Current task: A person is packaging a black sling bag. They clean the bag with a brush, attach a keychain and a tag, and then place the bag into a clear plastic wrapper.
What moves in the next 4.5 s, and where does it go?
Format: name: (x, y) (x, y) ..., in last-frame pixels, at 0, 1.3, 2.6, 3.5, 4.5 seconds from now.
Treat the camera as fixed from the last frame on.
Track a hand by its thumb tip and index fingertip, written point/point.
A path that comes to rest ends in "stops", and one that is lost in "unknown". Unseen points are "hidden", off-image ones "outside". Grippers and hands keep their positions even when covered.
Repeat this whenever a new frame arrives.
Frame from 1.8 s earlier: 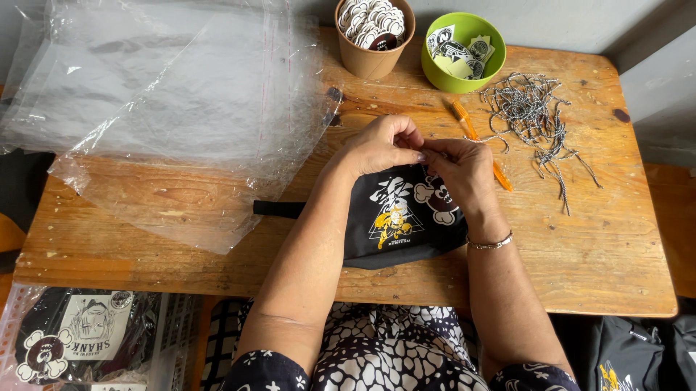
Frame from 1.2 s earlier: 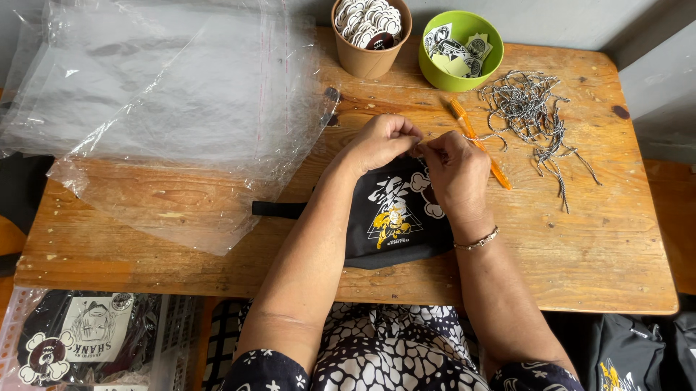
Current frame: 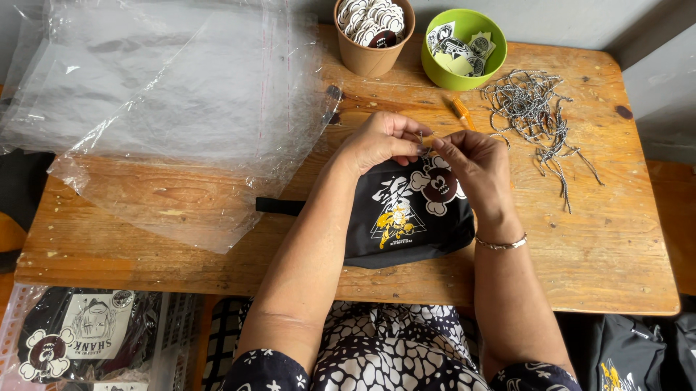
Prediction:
skull-and-crossbones tag with string: (439, 185) (433, 205) (428, 194) stops
left hand: (426, 153)/(430, 134) (427, 136)/(427, 131) (419, 130)/(418, 126) (425, 142)/(422, 138) (422, 159)/(438, 144)
right hand: (431, 142)/(433, 156) (431, 196)/(434, 182) (425, 149)/(431, 150) (420, 146)/(420, 150) (419, 154)/(426, 149)

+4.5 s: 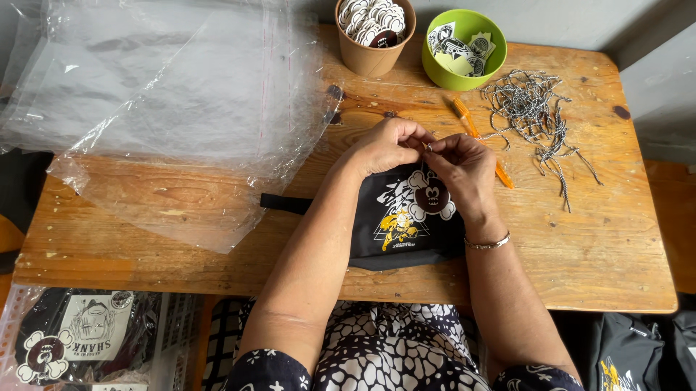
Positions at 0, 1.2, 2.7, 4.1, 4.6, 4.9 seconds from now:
left hand: (424, 159)/(440, 144) (423, 149)/(426, 149) (420, 154)/(416, 156) (420, 181)/(425, 158) (417, 158)/(424, 158) (411, 159)/(421, 154)
right hand: (421, 154)/(427, 149) (436, 151)/(436, 147) (441, 183)/(444, 172) (435, 202)/(427, 175) (441, 182)/(447, 162) (411, 220)/(417, 178)

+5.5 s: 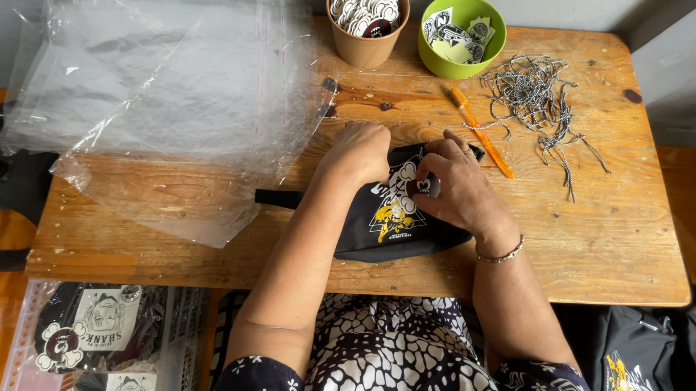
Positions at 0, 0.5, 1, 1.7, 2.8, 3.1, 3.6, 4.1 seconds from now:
left hand: (380, 174)/(383, 156) (380, 160)/(380, 154) (404, 156)/(396, 148) (434, 193)/(407, 135) (391, 181)/(383, 140) (403, 176)/(388, 134) (416, 176)/(393, 133) (421, 181)/(392, 128)
right hand: (413, 199)/(418, 182) (405, 169)/(407, 160) (449, 147)/(451, 141) (433, 179)/(447, 155) (391, 173)/(399, 132) (390, 173)/(399, 131) (388, 172)/(403, 129) (395, 171)/(410, 126)

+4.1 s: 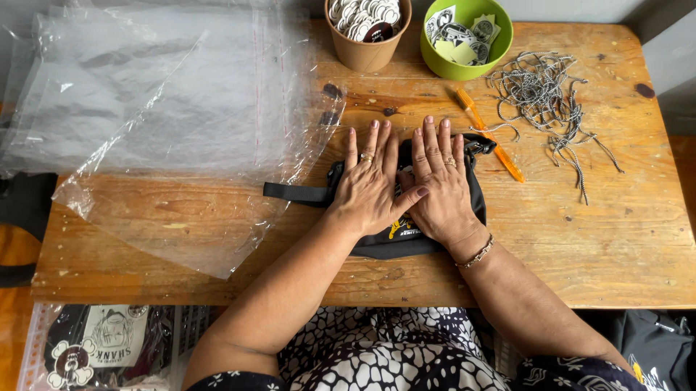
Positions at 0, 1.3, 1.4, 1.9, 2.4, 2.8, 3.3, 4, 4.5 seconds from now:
black printed sling bag: (405, 198) (407, 212) (409, 213) (423, 190) (422, 183) (413, 183) (409, 202) stops
skull-and-crossbones tag with string: hidden (428, 203) (431, 206) (461, 202) (458, 200) (450, 201) (442, 221) (445, 226) (447, 225)
left hand: (429, 190)/(397, 135) (390, 174)/(378, 165) (393, 171)/(387, 162) (365, 129)/(354, 118) (382, 132)/(371, 120) (397, 164)/(389, 126) (384, 156)/(387, 137) (400, 160)/(405, 128) (396, 153)/(399, 124)
right hand: (401, 178)/(416, 132) (400, 192)/(401, 154) (396, 184)/(401, 161) (441, 160)/(445, 156) (446, 151)/(449, 154) (437, 153)/(440, 154) (413, 176)/(425, 166) (428, 127)/(408, 146) (441, 131)/(403, 169)

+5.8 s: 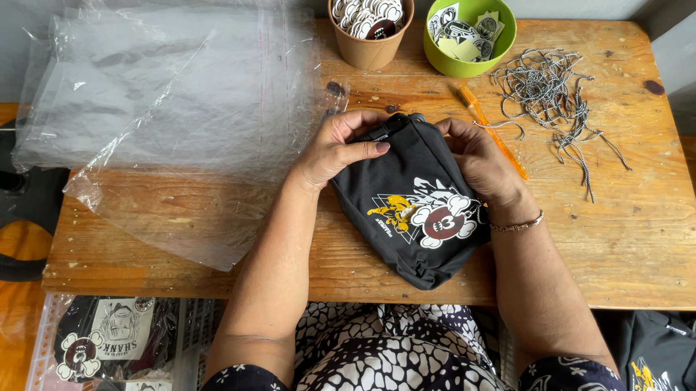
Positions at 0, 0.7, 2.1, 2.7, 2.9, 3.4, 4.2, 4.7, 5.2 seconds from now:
black printed sling bag: (411, 198) (410, 196) (399, 179) stops
skull-and-crossbones tag with string: (444, 222) (439, 221) (412, 205) (409, 206) (414, 208) (414, 203) (417, 207) stops
left hand: (390, 148)/(394, 117) (391, 142)/(392, 118) (428, 224)/(399, 121) (422, 222)/(390, 125) (446, 220)/(405, 133) (446, 209)/(411, 134) (445, 229)/(430, 135) (447, 227)/(429, 131) (447, 231)/(420, 130)
right hand: (420, 159)/(421, 142) (407, 172)/(415, 165) (411, 147)/(400, 119) (396, 171)/(404, 130) (422, 134)/(420, 122) (403, 145)/(410, 113) (432, 121)/(434, 114) (419, 118)/(420, 103) (413, 133)/(412, 123)

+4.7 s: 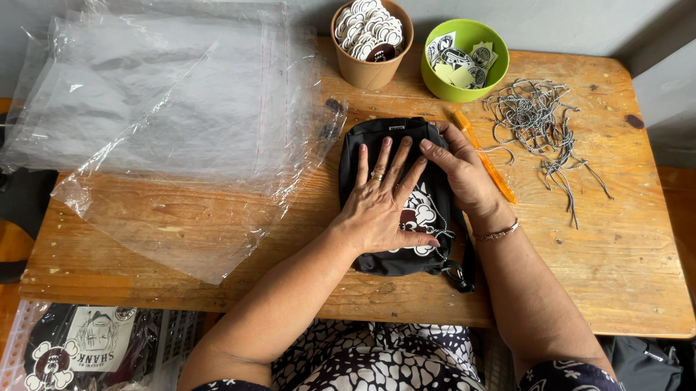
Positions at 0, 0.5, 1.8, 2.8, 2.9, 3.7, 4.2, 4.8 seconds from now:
black printed sling bag: (397, 198) (396, 200) (397, 210) (394, 207) (394, 207) (396, 203) (394, 209) (398, 219)
skull-and-crossbones tag with string: (410, 226) (410, 228) (409, 225) (405, 222) (406, 222) (412, 223) (408, 231) (413, 244)
left hand: (439, 248)/(425, 154) (438, 252)/(416, 152) (438, 242)/(407, 147) (434, 237)/(405, 145) (436, 237)/(408, 147) (430, 200)/(410, 149) (413, 151)/(412, 119) (419, 160)/(422, 138)
right hand: (415, 140)/(417, 126) (409, 155)/(408, 145) (401, 155)/(406, 159) (418, 178)/(420, 177) (421, 179)/(422, 178) (418, 157)/(438, 130) (414, 160)/(426, 145) (441, 173)/(418, 157)

